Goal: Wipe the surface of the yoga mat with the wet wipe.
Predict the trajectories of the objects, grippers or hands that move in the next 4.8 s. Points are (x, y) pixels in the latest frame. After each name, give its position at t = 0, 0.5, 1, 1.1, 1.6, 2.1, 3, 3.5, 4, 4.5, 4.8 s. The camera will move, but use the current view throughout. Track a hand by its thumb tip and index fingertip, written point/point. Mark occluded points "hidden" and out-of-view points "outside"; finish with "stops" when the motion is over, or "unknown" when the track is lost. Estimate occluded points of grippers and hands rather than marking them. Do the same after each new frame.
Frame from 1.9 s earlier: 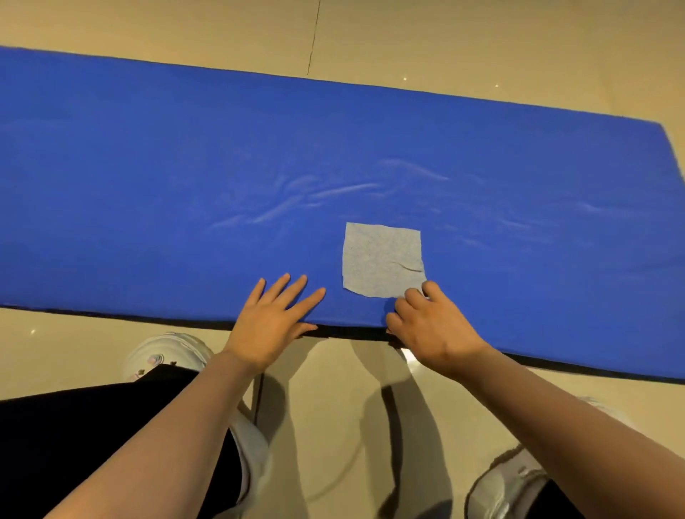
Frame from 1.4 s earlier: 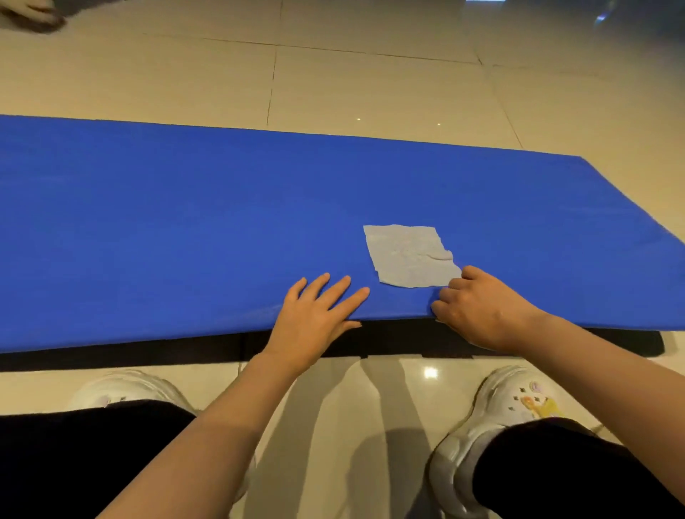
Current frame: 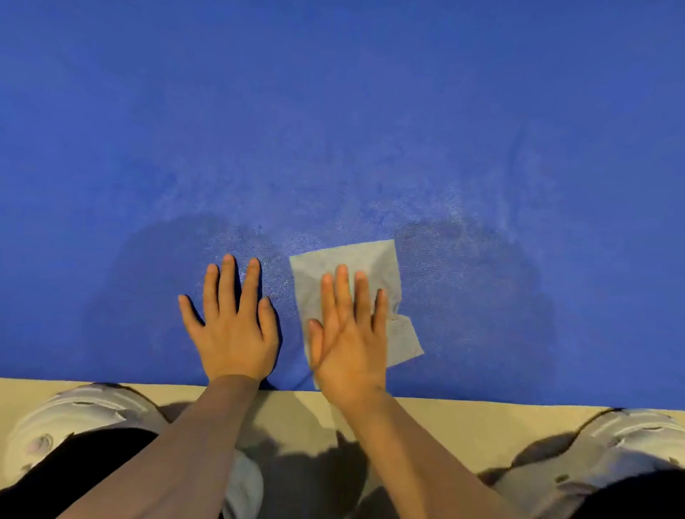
white wet wipe: (351, 310) (526, 244) (437, 188) (521, 162) (302, 210) (527, 179) (394, 287) (513, 342) (477, 369) (347, 242) (543, 171)
right hand: (314, 314)/(332, 275) (489, 230)/(518, 211) (404, 195)/(417, 162) (483, 156)/(507, 127) (281, 232)/(276, 205) (489, 161)/(524, 146) (354, 291)/(386, 265) (477, 338)/(509, 322) (440, 363)/(463, 341) (314, 249)/(316, 212) (508, 165)/(529, 137)

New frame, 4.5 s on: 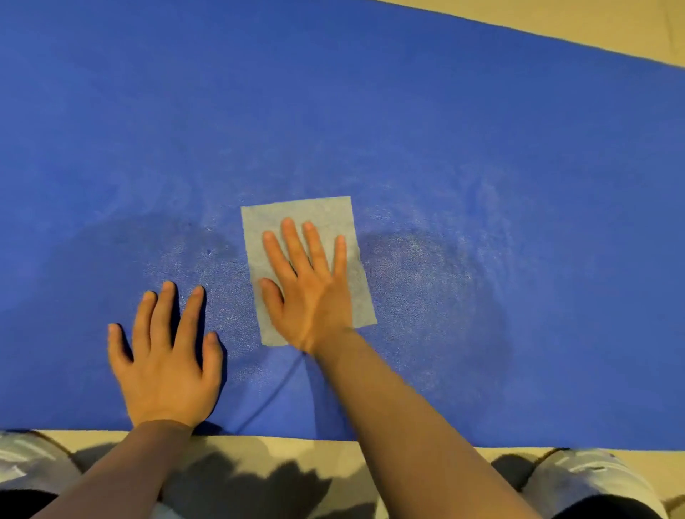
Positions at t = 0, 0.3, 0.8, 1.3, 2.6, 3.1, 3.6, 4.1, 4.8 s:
white wet wipe: (306, 270) (501, 209) (351, 244) (467, 232) (389, 283) (414, 286) stops
left hand: (205, 330)/(188, 290) (204, 331)/(185, 292) (207, 331)/(189, 294) (208, 329)/(191, 291) (209, 331)/(195, 293) (241, 353)/(236, 320) outside/(342, 479) (284, 470)/(293, 491) (297, 265)/(286, 245)
right hand: (267, 278)/(273, 237) (468, 201)/(489, 175) (313, 257)/(317, 223) (424, 221)/(455, 202) (344, 291)/(363, 246) (491, 365)/(504, 340) unknown

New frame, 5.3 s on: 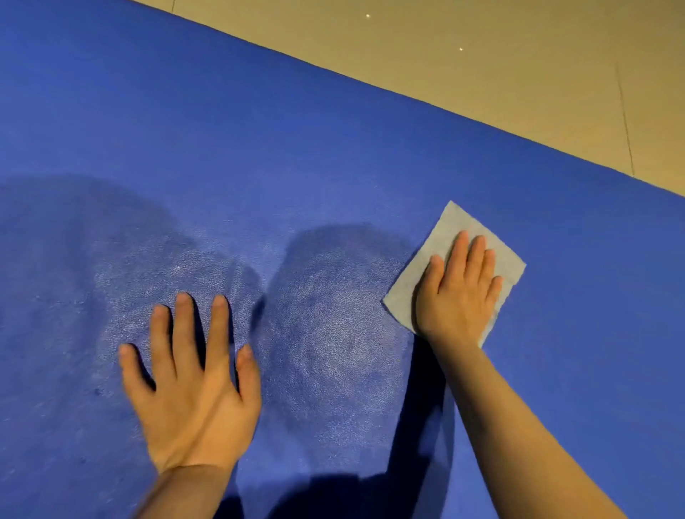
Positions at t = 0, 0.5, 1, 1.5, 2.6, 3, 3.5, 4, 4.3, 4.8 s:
white wet wipe: (455, 279) (406, 239) (280, 152) (435, 152) (314, 132) (519, 210) (281, 215) (533, 317) (293, 294) (532, 359)
right hand: (441, 256)/(468, 235) (378, 232)/(392, 198) (239, 144)/(254, 97) (410, 121)/(442, 121) (274, 121)/(301, 87) (491, 200)/(519, 183) (244, 216)/(257, 169) (515, 293)/(547, 286) (263, 304)/(266, 261) (507, 344)/(537, 326)

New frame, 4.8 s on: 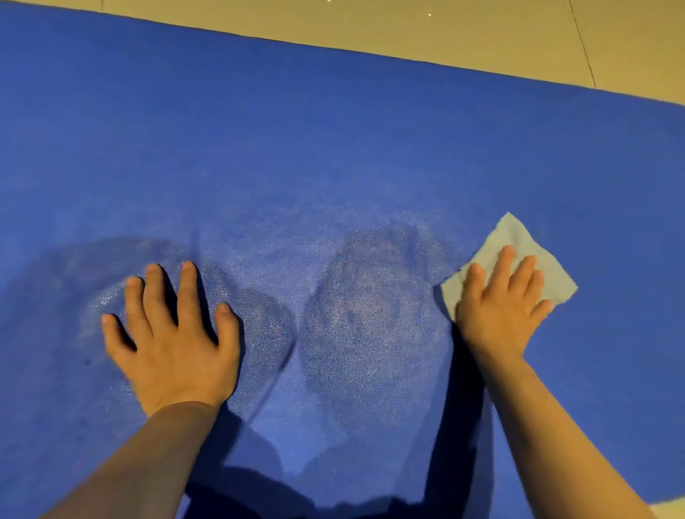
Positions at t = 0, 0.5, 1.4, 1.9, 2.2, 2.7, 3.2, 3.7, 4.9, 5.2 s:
white wet wipe: (507, 281) (390, 296) (454, 365) (287, 440) (465, 436) (289, 474) (577, 466) (360, 332) (485, 219) (253, 270)
left hand: (216, 307)/(178, 269) (209, 306)/(176, 269) (213, 474)/(158, 385) (216, 453)/(156, 380) (198, 476)/(155, 391) (224, 483)/(165, 388) (217, 437)/(166, 393) (201, 443)/(174, 393) (299, 483)/(164, 397) (296, 491)/(166, 392)
right hand: (477, 269)/(509, 249) (358, 303)/(369, 262) (412, 374)/(429, 325) (248, 464)/(259, 398) (427, 443)/(441, 387) outside/(248, 467) (536, 459)/(554, 411) (327, 348)/(332, 302) (451, 207)/(479, 184) (203, 288)/(208, 235)

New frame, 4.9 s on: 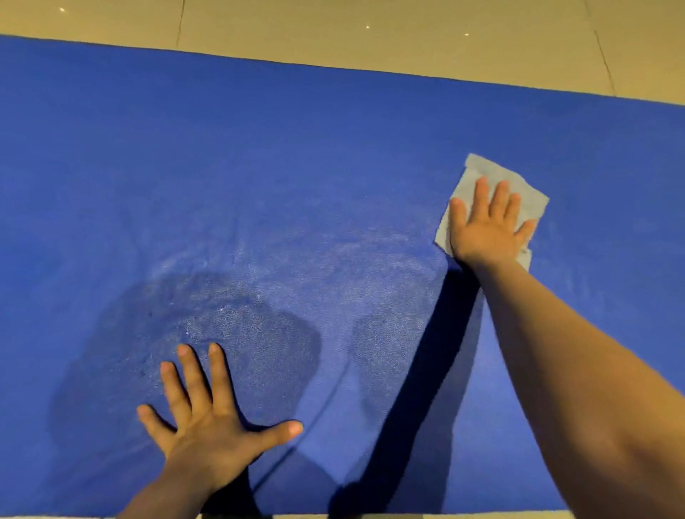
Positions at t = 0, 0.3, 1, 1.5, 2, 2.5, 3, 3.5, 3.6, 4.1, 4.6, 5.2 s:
blue yoga mat: (284, 268) (284, 268) (284, 268) (284, 268) (284, 268) (284, 268) (284, 268) (284, 268) (284, 268) (203, 276) (41, 192) (206, 271)
white wet wipe: (492, 215) (281, 251) (497, 336) (461, 324) (391, 362) (580, 423) (301, 410) (304, 304) (280, 366) (267, 436) hidden outside
left hand: (307, 420)/(205, 343) (303, 417)/(207, 339) (275, 385)/(214, 342) (257, 381)/(211, 342) (260, 380)/(215, 339) (272, 387)/(217, 342) (242, 402)/(216, 350) (199, 503)/(174, 410) (198, 502)/(175, 412) outside/(167, 462) unknown
right hand: (460, 203)/(488, 184) (240, 263)/(246, 221) (459, 312)/(490, 293) (417, 323)/(435, 289) (346, 360)/(366, 324) (541, 408)/(565, 376) (258, 443)/(256, 389) (262, 317)/(275, 276) (236, 388)/(247, 336) (222, 513)/(231, 437) unknown

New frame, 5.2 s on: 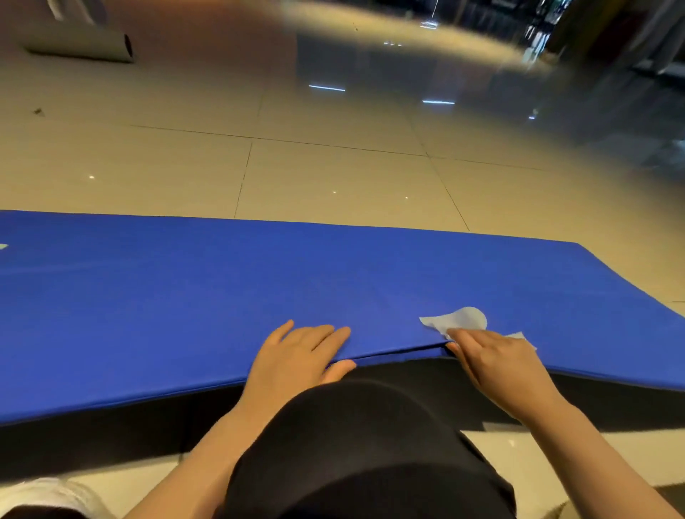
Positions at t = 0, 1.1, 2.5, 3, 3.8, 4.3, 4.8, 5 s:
blue yoga mat: (289, 289) (320, 314) (308, 319) stops
white wet wipe: (471, 327) (457, 404) (353, 361) (437, 368) (410, 394) (431, 315) (324, 344) (421, 343)
left hand: (349, 348)/(338, 333) (339, 423)/(340, 410) (258, 381)/(239, 364) stops
right hand: (452, 338)/(452, 344) (431, 428)/(434, 404) (333, 356)/(343, 341) (417, 360)/(430, 348) (386, 383)/(405, 371) (414, 310)/(424, 299) (307, 350)/(304, 332) (400, 337)/(413, 326)

